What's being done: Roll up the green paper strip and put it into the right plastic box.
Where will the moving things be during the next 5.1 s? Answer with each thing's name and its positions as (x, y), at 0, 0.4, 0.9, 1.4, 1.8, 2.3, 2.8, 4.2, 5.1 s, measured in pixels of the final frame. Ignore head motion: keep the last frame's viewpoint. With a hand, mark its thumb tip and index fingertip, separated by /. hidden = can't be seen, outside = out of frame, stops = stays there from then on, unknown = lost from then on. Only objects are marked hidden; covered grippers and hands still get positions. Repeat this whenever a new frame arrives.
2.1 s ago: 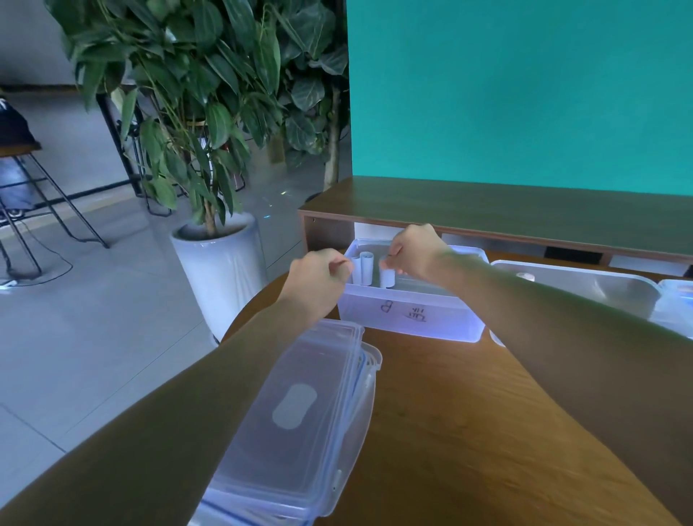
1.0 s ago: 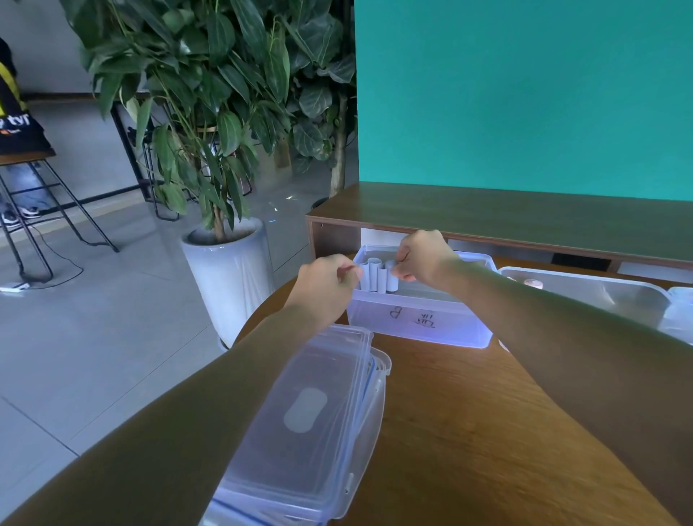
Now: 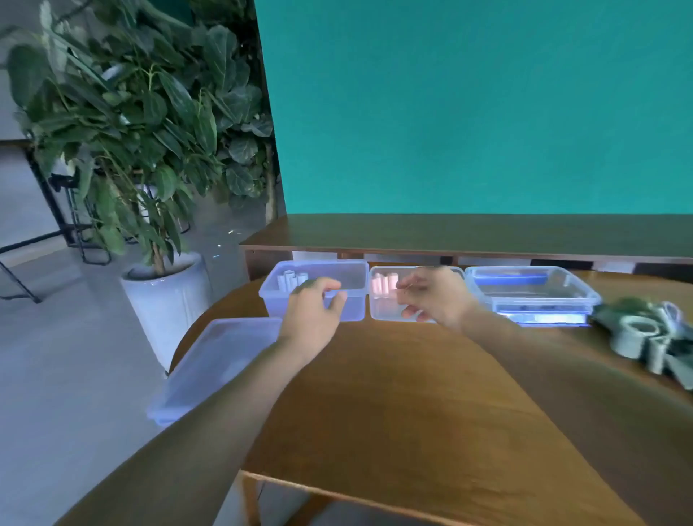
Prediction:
green paper strip: (636, 336) (636, 336) (636, 336) (636, 336) (622, 348) (573, 372) (510, 398) (440, 373) (445, 371)
left hand: (339, 292)/(339, 287) (522, 385)/(514, 374) (637, 367)/(631, 353) (620, 338)/(623, 331) (614, 349)/(622, 342) (628, 263)/(633, 231) (633, 266)/(606, 233) (436, 325)/(434, 315) (451, 377)/(448, 393)
right hand: (394, 296)/(399, 293) (589, 404)/(594, 413) (685, 381)/(688, 379) (678, 345)/(666, 349) (654, 353)/(644, 365) (689, 255)/(666, 269) (660, 244)/(614, 247) (458, 329)/(463, 324) (491, 369)/(478, 384)

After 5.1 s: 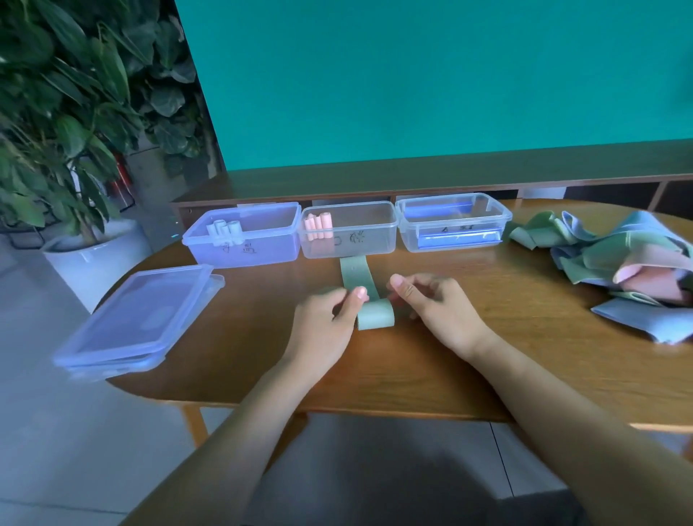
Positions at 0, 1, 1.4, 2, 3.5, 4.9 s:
green paper strip: (364, 291) (370, 326) (371, 326) (373, 327) (372, 328) (372, 313)
left hand: (359, 288)/(361, 306) (380, 384)/(382, 375) (384, 395)/(377, 384) (377, 391)/(373, 384) (371, 381)/(379, 385) (379, 373)/(378, 367)
right hand: (394, 276)/(388, 294) (404, 394)/(401, 380) (400, 400)/(398, 387) (398, 398)/(398, 390) (400, 382)/(408, 381) (398, 369)/(391, 362)

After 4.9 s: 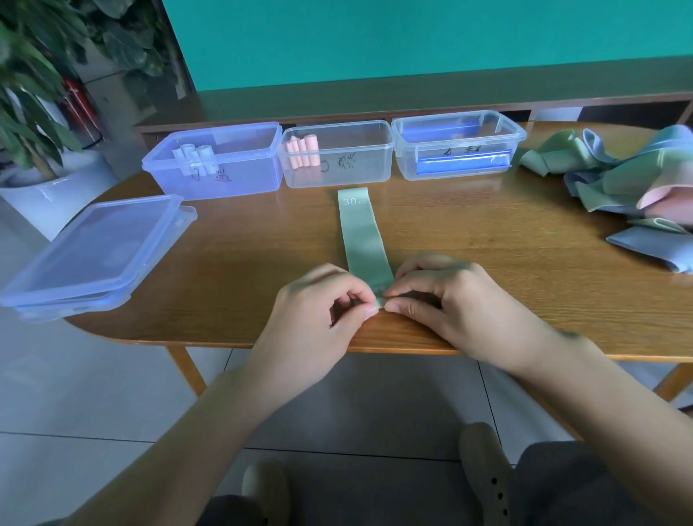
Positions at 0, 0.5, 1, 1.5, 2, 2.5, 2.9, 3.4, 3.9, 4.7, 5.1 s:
green paper strip: (364, 243) (363, 240) (361, 236) (360, 233) (358, 229) (357, 224) (357, 220) (355, 218) (361, 241) (360, 243) (359, 237)
left hand: (371, 307)/(370, 302) (367, 292)/(367, 285) (366, 284)/(366, 278) (362, 278)/(365, 272) (360, 273)/(362, 262) (355, 258)/(357, 248) (360, 258)/(360, 250) (358, 248)/(358, 234) (355, 278)/(358, 263) (358, 279)/(363, 267) (357, 262)/(360, 248)
right hand: (392, 303)/(385, 296) (390, 294)/(385, 284) (388, 284)/(381, 277) (384, 275)/(374, 268) (382, 268)/(375, 262) (379, 261)/(370, 252) (376, 253)/(367, 245) (378, 249)/(367, 235) (384, 284)/(373, 262) (386, 264)/(382, 267) (379, 270)/(375, 252)

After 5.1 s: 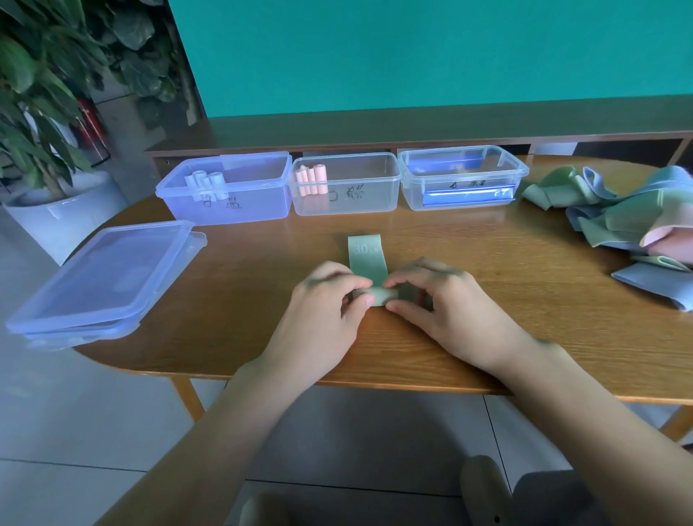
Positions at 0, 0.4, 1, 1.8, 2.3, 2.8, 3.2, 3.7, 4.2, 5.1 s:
green paper strip: (369, 269) (369, 264) (368, 262) (368, 253) (370, 251) (370, 242) (364, 235) (362, 225) (402, 199) (423, 169)
left hand: (367, 294)/(370, 280) (366, 292)/(372, 277) (368, 281)/(371, 263) (366, 262)/(369, 252) (359, 250)/(365, 243) (360, 242)/(361, 237) (365, 241)/(359, 217) (358, 227)/(354, 209) (394, 203)/(394, 192) (426, 175)/(417, 161)
right hand: (389, 302)/(385, 285) (390, 287)/(384, 275) (388, 278)/(381, 263) (385, 261)/(379, 248) (381, 249)/(376, 239) (378, 248)/(374, 229) (376, 241)/(375, 223) (375, 230)/(369, 209) (418, 201)/(414, 191) (426, 162)/(432, 156)

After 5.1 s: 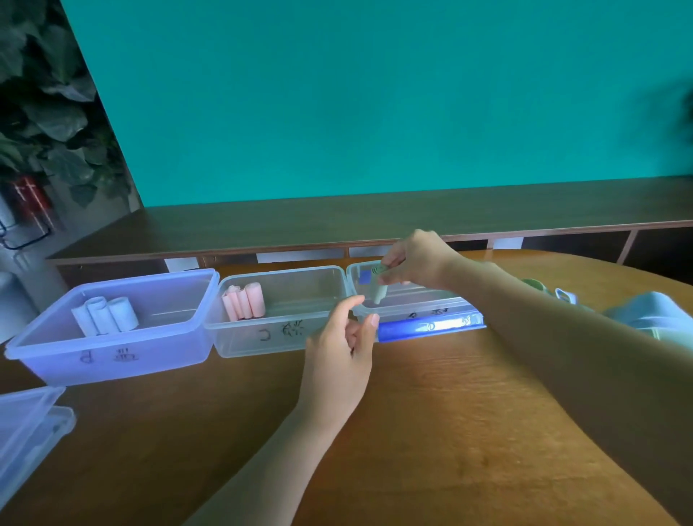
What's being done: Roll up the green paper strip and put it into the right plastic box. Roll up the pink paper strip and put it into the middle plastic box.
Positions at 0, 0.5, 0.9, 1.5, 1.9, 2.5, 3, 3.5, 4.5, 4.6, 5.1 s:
pink paper strip: (688, 395) (688, 395) (688, 395) (688, 395) (688, 395) (688, 395) outside outside hidden hidden outside
left hand: (377, 317)/(366, 293) (377, 321)/(365, 291) (378, 321)/(364, 290) (378, 320)/(364, 289) (415, 351)/(407, 323) outside/(689, 401) outside outside unknown
right hand: (379, 280)/(386, 269) (362, 284)/(370, 275) (360, 287)/(371, 280) (391, 276)/(397, 268) (478, 337)/(483, 335) outside outside outside unknown

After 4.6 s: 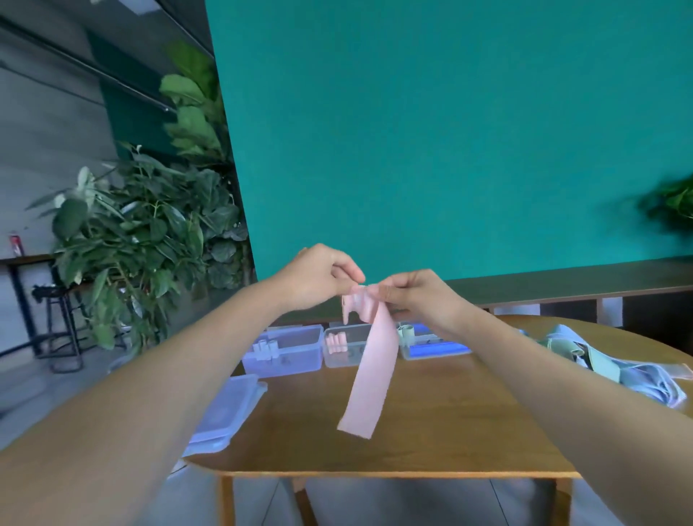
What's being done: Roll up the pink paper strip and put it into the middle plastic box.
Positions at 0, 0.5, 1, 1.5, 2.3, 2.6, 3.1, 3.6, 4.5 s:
pink paper strip: (375, 358) (400, 378) (353, 368) (360, 377) (368, 393) (365, 412) stops
left hand: (358, 288)/(360, 282) (341, 292)/(340, 284) (319, 301)/(316, 297) (295, 347)/(297, 346) (345, 432)/(345, 430) (349, 441)/(349, 442) (372, 447)/(372, 449) (384, 468)/(377, 455) (374, 455)/(368, 460)
right hand: (372, 291)/(369, 303) (371, 314)/(363, 322) (367, 383)/(366, 385) (420, 384)/(416, 380) (377, 343)/(375, 339) (384, 370)/(383, 365) (387, 405)/(385, 400) (390, 444)/(387, 436) (387, 460)/(394, 463)

